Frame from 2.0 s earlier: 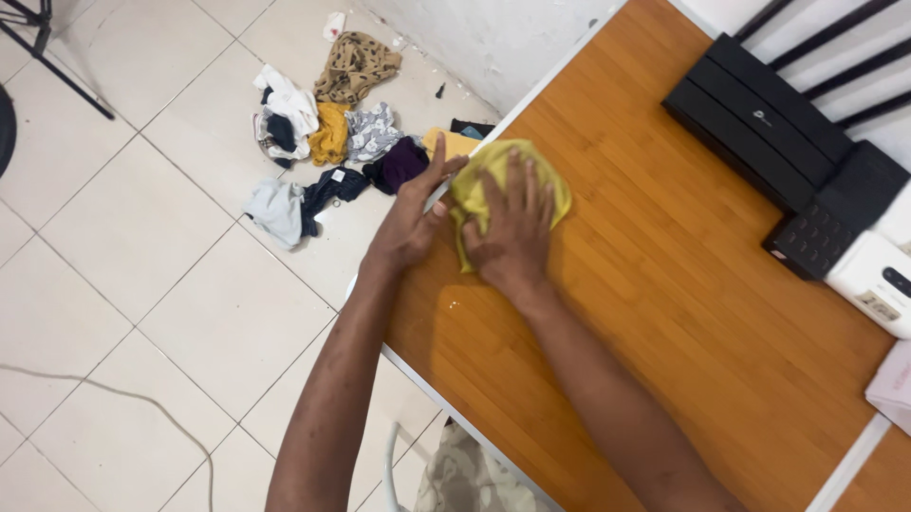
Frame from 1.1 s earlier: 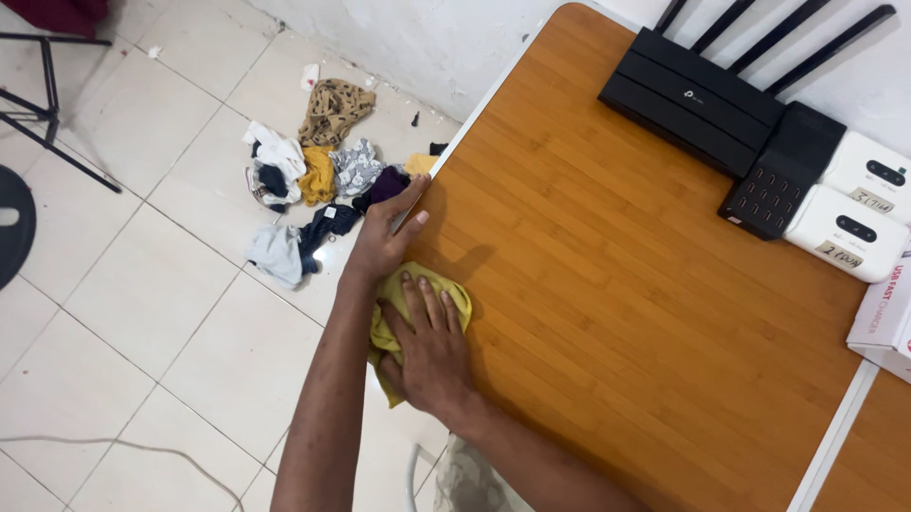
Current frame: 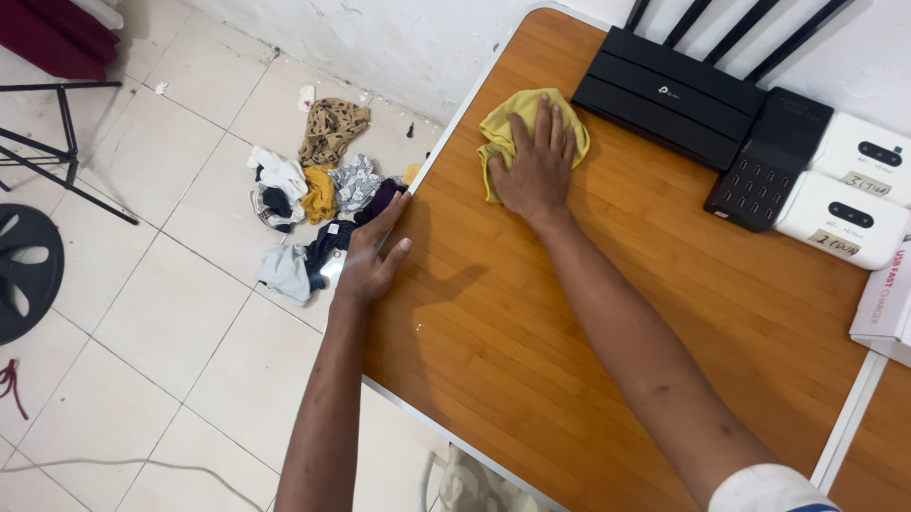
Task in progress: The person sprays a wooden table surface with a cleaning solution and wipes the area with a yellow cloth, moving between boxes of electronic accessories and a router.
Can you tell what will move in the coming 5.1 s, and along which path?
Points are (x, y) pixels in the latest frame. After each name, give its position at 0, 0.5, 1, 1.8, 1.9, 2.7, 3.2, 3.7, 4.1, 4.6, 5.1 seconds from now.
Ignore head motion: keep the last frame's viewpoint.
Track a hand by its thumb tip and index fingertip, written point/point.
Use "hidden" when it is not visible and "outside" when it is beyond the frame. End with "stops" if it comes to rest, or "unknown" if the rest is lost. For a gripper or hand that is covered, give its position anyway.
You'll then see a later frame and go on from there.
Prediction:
yellow cloth: (534, 139) (497, 218) (444, 331) (542, 204) (562, 182) (538, 250) (490, 348) (482, 379) (566, 294) (616, 226) (622, 203)
left hand: (411, 241)/(404, 194) (407, 240)/(402, 196) (411, 248)/(405, 202) (428, 265)/(413, 209) (428, 262)/(411, 207) (424, 262)/(410, 207) (422, 263)/(410, 215) (445, 285)/(444, 237) (549, 307)/(558, 271) (605, 227)/(612, 199) (617, 200)/(624, 172)
right hand: (496, 158)/(514, 114) (457, 239)/(476, 193) (406, 364)/(423, 304) (498, 223)/(527, 172) (518, 198)/(545, 151) (497, 273)/(513, 221) (462, 381)/(463, 323) (455, 419)/(454, 353) (521, 325)/(573, 254) (583, 256)/(637, 192) (588, 227)/(652, 171)

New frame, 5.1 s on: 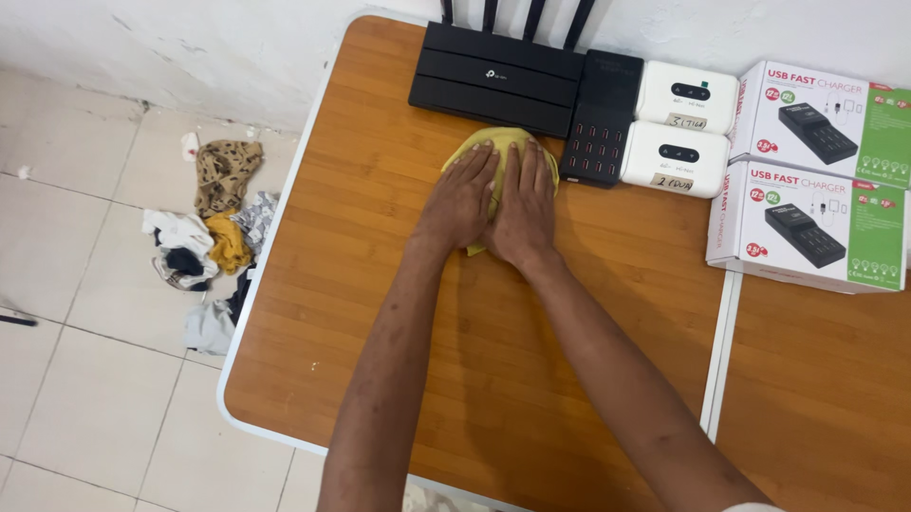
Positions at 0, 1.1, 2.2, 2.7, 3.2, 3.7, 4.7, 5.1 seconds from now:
yellow cloth: (498, 182) (456, 303) (450, 421) (493, 287) (504, 203) (505, 202) (473, 416) (470, 467)
left hand: (491, 181)/(493, 152) (477, 307)/(461, 273) (460, 438)/(472, 389) (505, 298)/(518, 258) (512, 208)/(537, 172) (516, 208)/(535, 177) (486, 433)/(498, 389) (489, 489)/(500, 447)
right hand: (475, 213)/(516, 146) (486, 362)/(493, 305) (477, 445)/(486, 391) (526, 311)/(533, 266) (535, 235)/(544, 198) (539, 236)/(542, 193) (508, 443)/(507, 400) (507, 501)/(509, 454)

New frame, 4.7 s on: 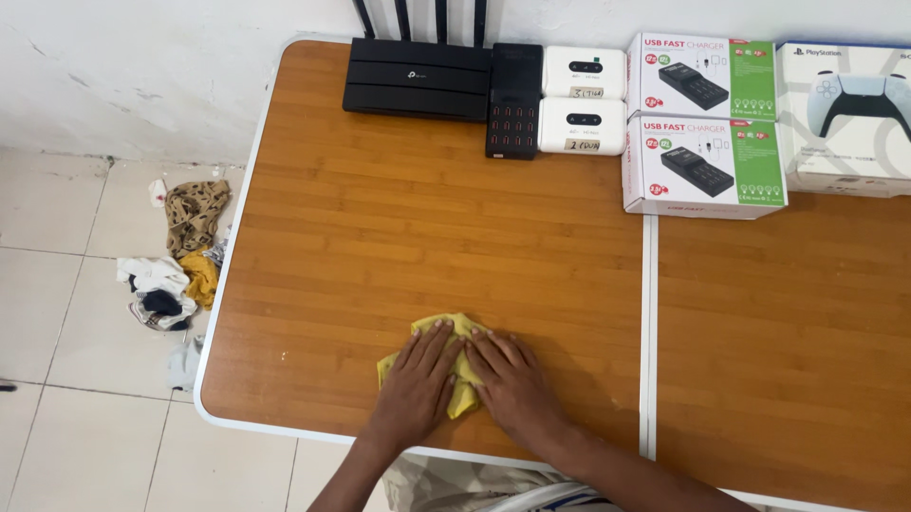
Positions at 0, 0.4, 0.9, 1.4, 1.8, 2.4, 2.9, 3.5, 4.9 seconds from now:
yellow cloth: (440, 364) (444, 413) (462, 351) (480, 244) (488, 197) (492, 203) (498, 290) (511, 399) (572, 262)
left hand: (454, 377)/(459, 336) (463, 428)/(468, 388) (483, 362)/(486, 322) (498, 255)/(502, 221) (507, 202)/(510, 172) (508, 209)/(512, 178) (517, 299)/(522, 262) (528, 418)/(531, 372) (578, 274)/(592, 251)
right hand: (476, 385)/(469, 346) (482, 440)/(480, 398) (499, 369)/(497, 333) (521, 260)/(514, 227) (527, 207)/(520, 179) (527, 212)/(523, 186) (539, 308)/(535, 271) (546, 428)/(542, 376) (599, 293)/(596, 257)

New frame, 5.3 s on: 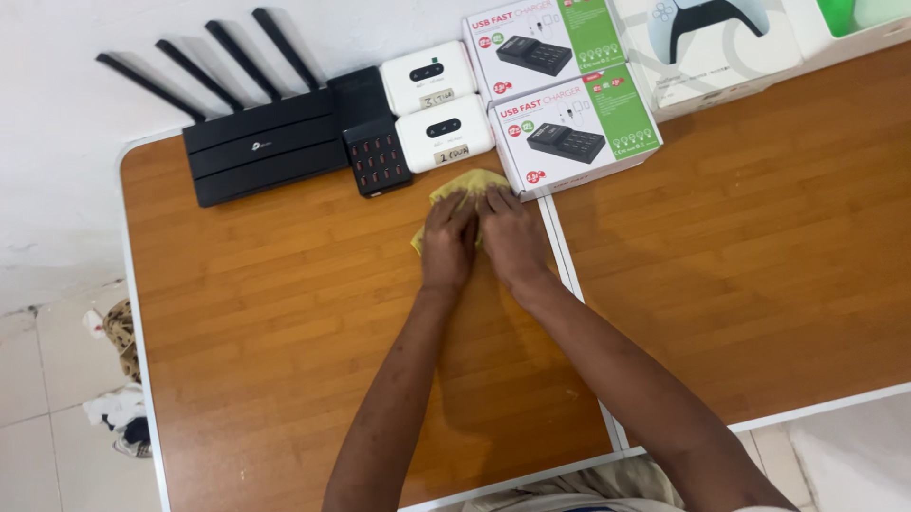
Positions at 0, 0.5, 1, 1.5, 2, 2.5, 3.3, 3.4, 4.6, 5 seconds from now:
yellow cloth: (464, 210) (453, 192) (461, 241) (504, 368) (577, 435) (579, 356) (546, 220) (547, 219) (641, 395) (640, 383)
left hand: (473, 217)/(473, 196) (462, 198)/(464, 177) (469, 251)/(470, 227) (516, 397)/(517, 353) (577, 463)/(598, 419) (588, 381)/(596, 343) (552, 229)/(559, 197) (552, 229)/(558, 196) (627, 415)/(653, 375) (641, 406)/(660, 369)
right hand: (493, 221)/(484, 198) (481, 204)/(474, 180) (500, 263)/(485, 228) (541, 378)/(528, 353) (617, 458)/(608, 431) (617, 373)/(605, 348) (584, 231)/(566, 205) (584, 230)/(566, 204) (658, 418)/(670, 380) (660, 406)/(665, 369)

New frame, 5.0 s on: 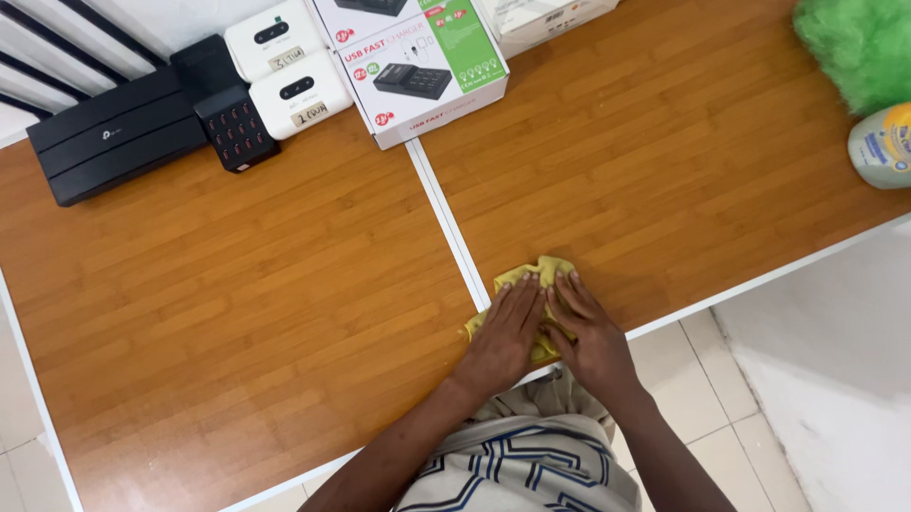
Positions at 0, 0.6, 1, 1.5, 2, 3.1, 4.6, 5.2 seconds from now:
yellow cloth: (527, 307) (499, 216) (474, 154) (471, 149) (502, 229) (583, 314) (531, 97) (556, 146)
left hand: (529, 329)/(541, 290) (505, 233)/(512, 195) (485, 175)/(483, 136) (481, 166)/(483, 132) (517, 256)/(513, 213) (579, 338)/(610, 305) (531, 111)/(541, 83) (568, 161)/(581, 135)
right hand: (546, 327)/(549, 291) (516, 231)/(518, 203) (491, 165)/(491, 144) (488, 163)/(491, 133) (520, 245)/(525, 213) (608, 327)/(608, 291) (553, 98)/(535, 61) (575, 153)/(575, 122)

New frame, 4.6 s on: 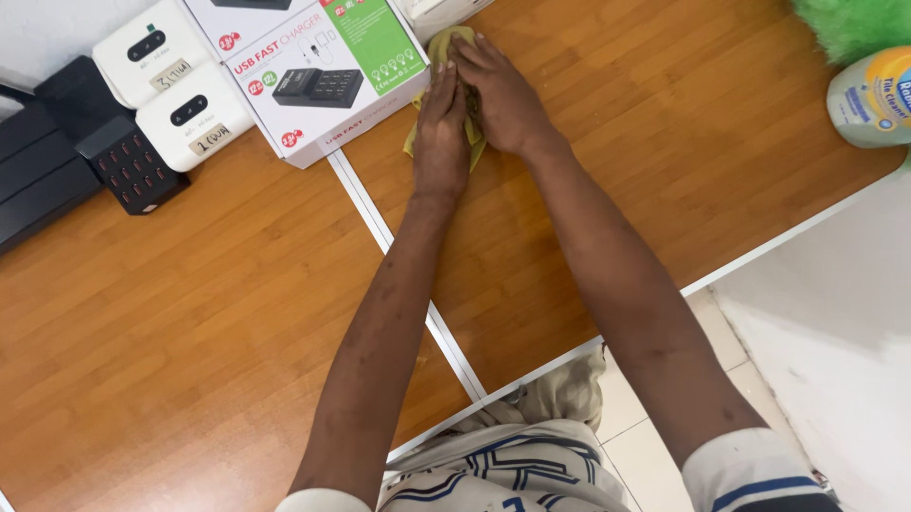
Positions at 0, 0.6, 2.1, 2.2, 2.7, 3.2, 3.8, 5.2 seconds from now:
yellow cloth: (450, 94) (485, 150) (472, 243) (490, 232) (507, 162) (486, 76) (504, 99) (622, 249)
left hand: (453, 111)/(458, 76) (500, 167)/(509, 137) (477, 294)/(465, 255) (473, 286)/(464, 248) (480, 209)/(484, 168) (464, 163)/(475, 102) (465, 161)/(476, 112) (476, 175)/(475, 139)
right hand: (476, 90)/(447, 51) (508, 154)/(504, 117) (456, 289)/(477, 215) (473, 257)/(496, 197) (484, 197)/(494, 150) (458, 108)/(472, 52) (483, 123)/(498, 73) (594, 265)/(615, 217)

